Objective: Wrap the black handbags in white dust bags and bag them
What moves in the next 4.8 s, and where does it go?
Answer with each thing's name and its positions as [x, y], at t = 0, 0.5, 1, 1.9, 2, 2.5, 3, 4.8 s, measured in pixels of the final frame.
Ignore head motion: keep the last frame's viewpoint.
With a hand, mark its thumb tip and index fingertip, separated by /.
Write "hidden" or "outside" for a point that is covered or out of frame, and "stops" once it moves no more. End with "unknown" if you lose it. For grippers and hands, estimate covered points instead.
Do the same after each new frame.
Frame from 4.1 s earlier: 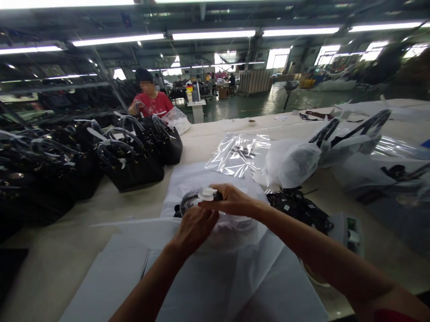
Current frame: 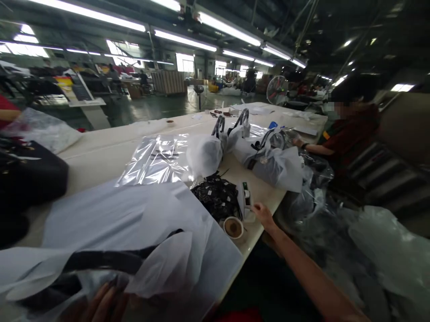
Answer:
black handbag: hidden hidden hidden [121, 269] [121, 270] [116, 271] [120, 271] [110, 263]
white dust bag wrap: hidden hidden hidden [166, 273] [166, 271] [168, 268] [167, 272] [133, 257]

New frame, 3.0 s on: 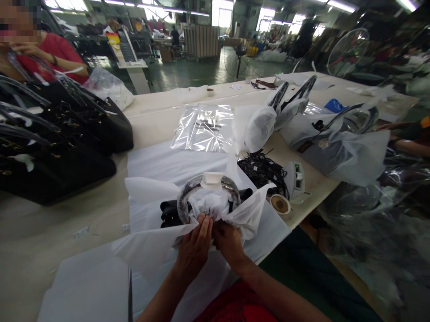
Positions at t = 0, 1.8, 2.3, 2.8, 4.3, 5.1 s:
white dust bag wrap: [225, 224] [197, 206] [197, 206] [197, 206] [197, 206] [211, 202]
black hang tag with string: hidden hidden [257, 173] [270, 184] [242, 251] [202, 221]
right hand: [211, 225]/[211, 239] [254, 177]/[256, 172] [256, 168]/[257, 171] [277, 190]/[273, 186] [248, 265]/[235, 255] [203, 222]/[199, 226]

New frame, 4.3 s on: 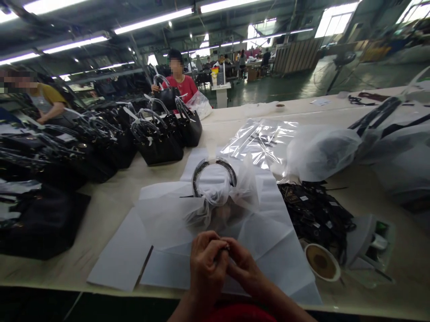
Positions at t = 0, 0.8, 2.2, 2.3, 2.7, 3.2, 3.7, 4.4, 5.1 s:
black handbag: [216, 204] [208, 206] [208, 203] [208, 204] [206, 205] [207, 203] [205, 203] [203, 203] [202, 206]
white dust bag wrap: [218, 210] [228, 206] [189, 219] stops
black hang tag with string: [224, 250] [208, 210] [206, 208] [206, 209] [204, 211] [207, 214] [213, 225] [218, 231] [215, 249]
left hand: [221, 249]/[227, 250] [213, 232]/[221, 223] [195, 200]/[195, 202] [194, 201]/[193, 203] [190, 203]/[189, 207] [190, 202]/[189, 205] [189, 206]/[190, 204] [191, 219]/[194, 211] [198, 233]/[199, 237]
right hand: [222, 264]/[218, 251] [207, 210]/[204, 213] [208, 204]/[207, 207] [209, 206]/[209, 207] [208, 205]/[207, 207] [207, 204]/[205, 204] [206, 204]/[206, 204] [206, 212]/[208, 212] [208, 236]/[212, 220]

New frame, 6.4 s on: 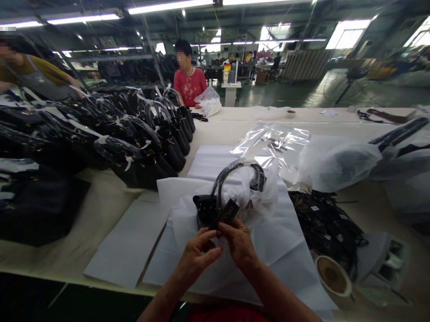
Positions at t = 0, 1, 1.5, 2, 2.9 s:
white dust bag wrap: [232, 222] [232, 222] [232, 222] [232, 222] [209, 219]
black hang tag with string: [228, 214] [227, 213] [180, 229] [235, 271] [221, 238]
left hand: [220, 250]/[221, 237] [219, 234]/[220, 229] [173, 241]/[173, 245] [228, 310]/[239, 307] [176, 202]/[177, 205]
right hand: [219, 225]/[221, 221] [214, 235]/[224, 231] [230, 231]/[233, 227] [233, 240]/[232, 238] [221, 237]/[225, 240]

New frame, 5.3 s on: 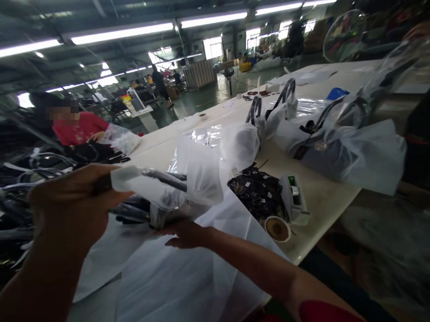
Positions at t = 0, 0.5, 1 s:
black handbag: [161, 201] [170, 230] [171, 224]
white dust bag wrap: [188, 183] [150, 241] [150, 245]
left hand: [138, 175]/[132, 173] [181, 290]/[188, 289] [189, 276]/[194, 278]

